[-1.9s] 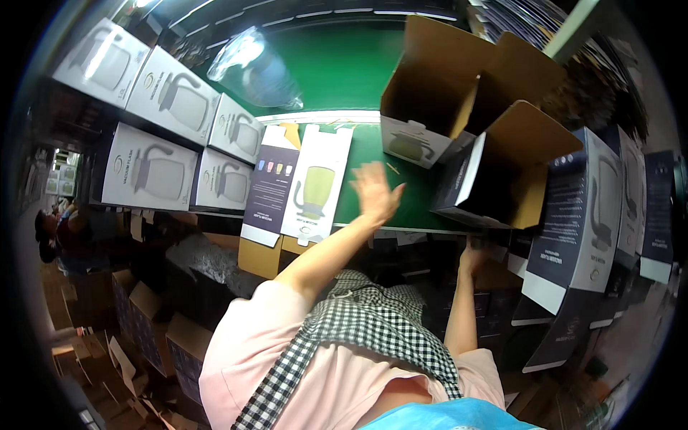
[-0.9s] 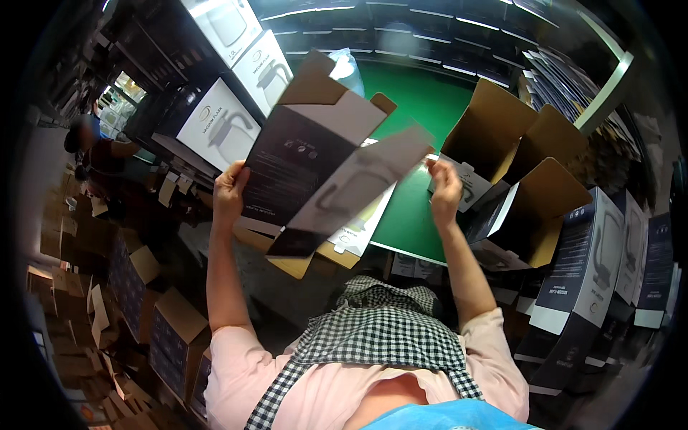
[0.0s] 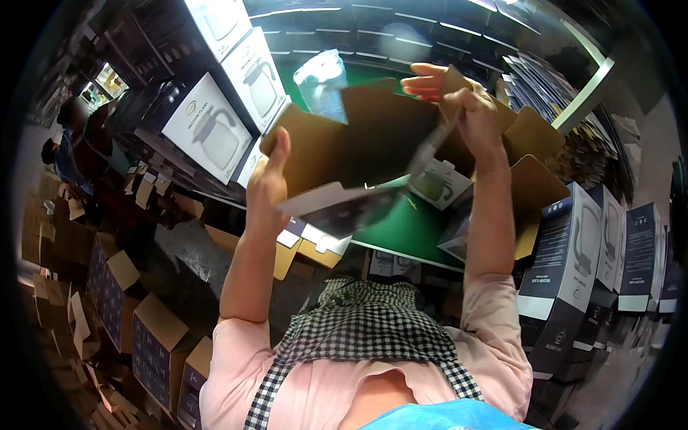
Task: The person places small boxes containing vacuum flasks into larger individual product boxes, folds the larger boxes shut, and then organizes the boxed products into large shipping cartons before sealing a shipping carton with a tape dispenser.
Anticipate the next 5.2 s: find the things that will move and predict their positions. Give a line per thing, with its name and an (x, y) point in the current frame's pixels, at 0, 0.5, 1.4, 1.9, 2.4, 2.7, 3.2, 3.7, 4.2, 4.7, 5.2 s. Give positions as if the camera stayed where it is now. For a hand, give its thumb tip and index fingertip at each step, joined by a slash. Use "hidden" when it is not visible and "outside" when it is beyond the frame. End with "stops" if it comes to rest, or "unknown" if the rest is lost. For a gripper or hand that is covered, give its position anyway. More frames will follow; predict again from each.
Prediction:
navy and white vacuum flask box: (360, 156) (331, 178) (335, 186) (348, 191) (331, 211) (443, 212) (454, 207) stops
navy and white vacuum flask box: (312, 239) (312, 239) (312, 239) (312, 239) (312, 239) (312, 239) (319, 186) (266, 198) (284, 202) (291, 201) (289, 206)
left hand: (292, 143)/(312, 142) (283, 147)/(304, 152) (295, 150)/(304, 156) (350, 176)/(328, 140) (291, 217)/(298, 210) (406, 203)/(405, 203) (354, 218)/(341, 201) (208, 167)/(220, 169) (340, 216)/(332, 154) (279, 161)/(294, 161) (307, 184)/(307, 168)
right hand: (439, 99)/(413, 68) (343, 174)/(344, 109) (344, 188)/(349, 172) (384, 199)/(376, 208) (359, 262)/(394, 231) (430, 252)/(438, 250) (380, 241)/(380, 243) (416, 122)/(386, 111) (374, 76)/(369, 73) (319, 155)/(342, 82) (325, 179)/(343, 110)

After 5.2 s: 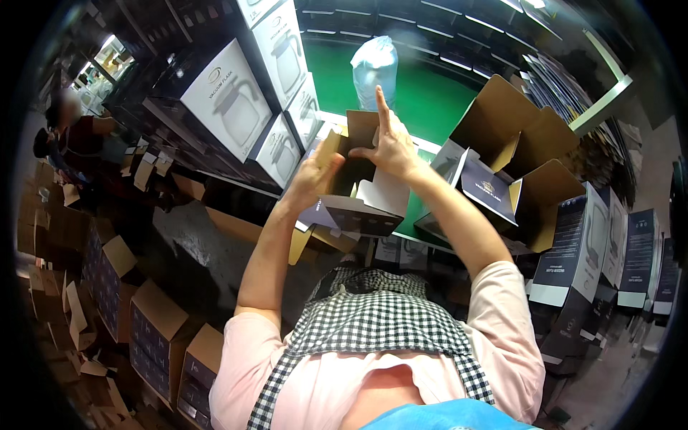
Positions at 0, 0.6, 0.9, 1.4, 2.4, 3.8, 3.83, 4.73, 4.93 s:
navy and white vacuum flask box: (362, 183) (389, 177) (390, 174) (395, 139) (435, 111) stops
navy and white vacuum flask box: (317, 226) (317, 226) (317, 226) (328, 203) (336, 184) (366, 213) (362, 205) (341, 173) (339, 178)
left hand: (345, 163)/(341, 146) (359, 156)/(359, 140) (383, 163)/(360, 123) (275, 167)/(283, 154) (317, 196)/(292, 184) (352, 168)/(347, 125) (359, 185)/(357, 127) (331, 153)/(297, 133) (334, 153)/(298, 130)
right hand: (357, 159)/(383, 90) (381, 172)/(379, 154) (425, 175)/(426, 169) (367, 208)/(392, 168) (368, 200)/(387, 193) (357, 90)/(360, 55) (364, 87)/(370, 53) (388, 147)/(381, 105) (365, 200)/(378, 118)

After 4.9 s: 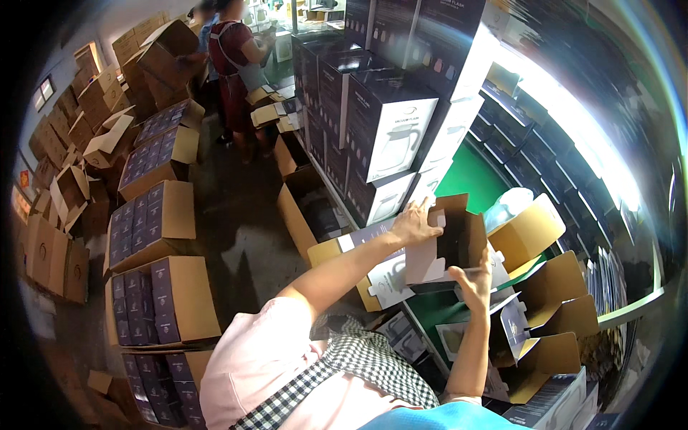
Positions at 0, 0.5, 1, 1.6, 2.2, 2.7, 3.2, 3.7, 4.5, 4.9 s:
navy and white vacuum flask box: (446, 247) (444, 252) (440, 261) (449, 285) (493, 286) stops
navy and white vacuum flask box: (365, 269) (365, 269) (365, 269) (365, 269) (365, 269) (421, 234) (412, 249) (437, 256) (430, 219) (419, 218)
left hand: (439, 230)/(428, 195) (435, 246)/(435, 210) (426, 230)/(438, 223) (380, 248)/(385, 236) (445, 311)/(461, 297) (367, 232)/(361, 225) (313, 277)/(309, 277) (424, 244)/(421, 227) (385, 185)/(387, 195) (393, 183)/(387, 198)
right hand: (450, 273)/(492, 229) (443, 273)/(482, 254) (437, 260)/(459, 238) (476, 325)/(512, 312) (414, 301)/(429, 292) (400, 291)/(415, 286) (486, 208)/(470, 212) (474, 197)/(476, 188) (429, 212)/(447, 172) (404, 210)/(438, 173)

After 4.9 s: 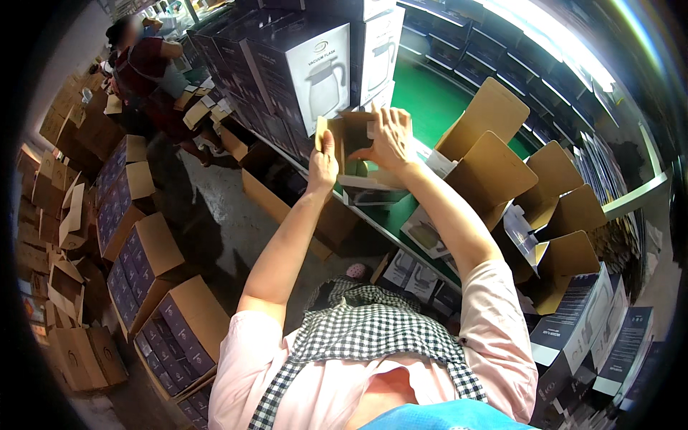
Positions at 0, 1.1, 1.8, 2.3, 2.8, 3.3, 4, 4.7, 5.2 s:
navy and white vacuum flask box: (365, 159) (383, 152) (361, 194) (413, 166) stops
blue flask in clear plastic bag: (483, 120) (483, 120) (483, 120) (483, 120) (483, 120) (490, 94) (441, 40) (432, 122) (434, 144)
left hand: (329, 131)/(331, 147) (370, 136)/(333, 116) (346, 171)/(351, 165) (387, 142)/(390, 143) (483, 155)/(489, 150) (482, 123)/(484, 118) (406, 16)/(389, 13) (402, 109)/(388, 102) (407, 132)/(404, 126)
right hand: (352, 153)/(374, 101) (400, 164)/(407, 155) (374, 257)/(367, 247) (403, 214)/(405, 206) (398, 218)/(397, 215) (400, 215)/(396, 213) (407, 201)/(408, 197) (400, 208)/(401, 203) (402, 208)/(402, 202)

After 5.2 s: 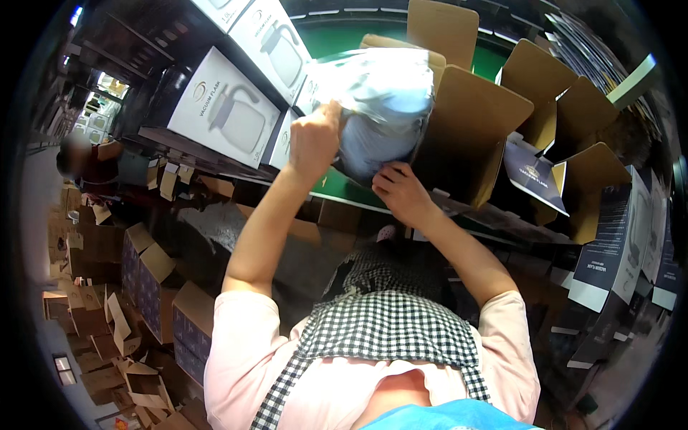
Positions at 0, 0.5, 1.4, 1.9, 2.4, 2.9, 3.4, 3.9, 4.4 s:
blue flask in clear plastic bag: (376, 113) (365, 132) stops
blue flask in clear plastic bag: (257, 37) (257, 37) (257, 37) (272, 26) (337, 12) outside outside (454, 123) (446, 138)
left hand: (342, 114)/(335, 109) (319, 57)/(321, 48) (256, 46)/(238, 47) (277, 22)/(272, 22) outside outside outside (441, 60)/(456, 44) (491, 160)/(488, 157)
right hand: (381, 194)/(379, 188) (385, 178)/(388, 177) unknown

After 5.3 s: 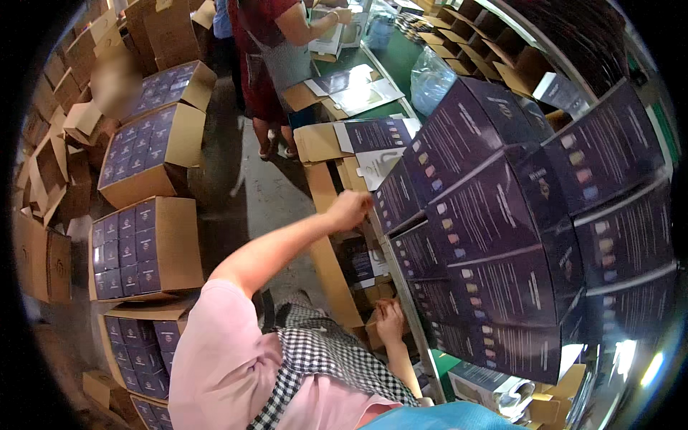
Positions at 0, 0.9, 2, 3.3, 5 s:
blue flask in clear plastic bag: (432, 83) (439, 86) (315, 111) outside outside
blue flask in clear plastic bag: hidden (474, 133) (334, 197) outside outside
left hand: (368, 207)/(370, 204) (440, 95)/(434, 95) (330, 122)/(331, 112) outside outside
right hand: (379, 307)/(380, 303) (427, 134)/(442, 149) (320, 217)/(342, 215) outside outside

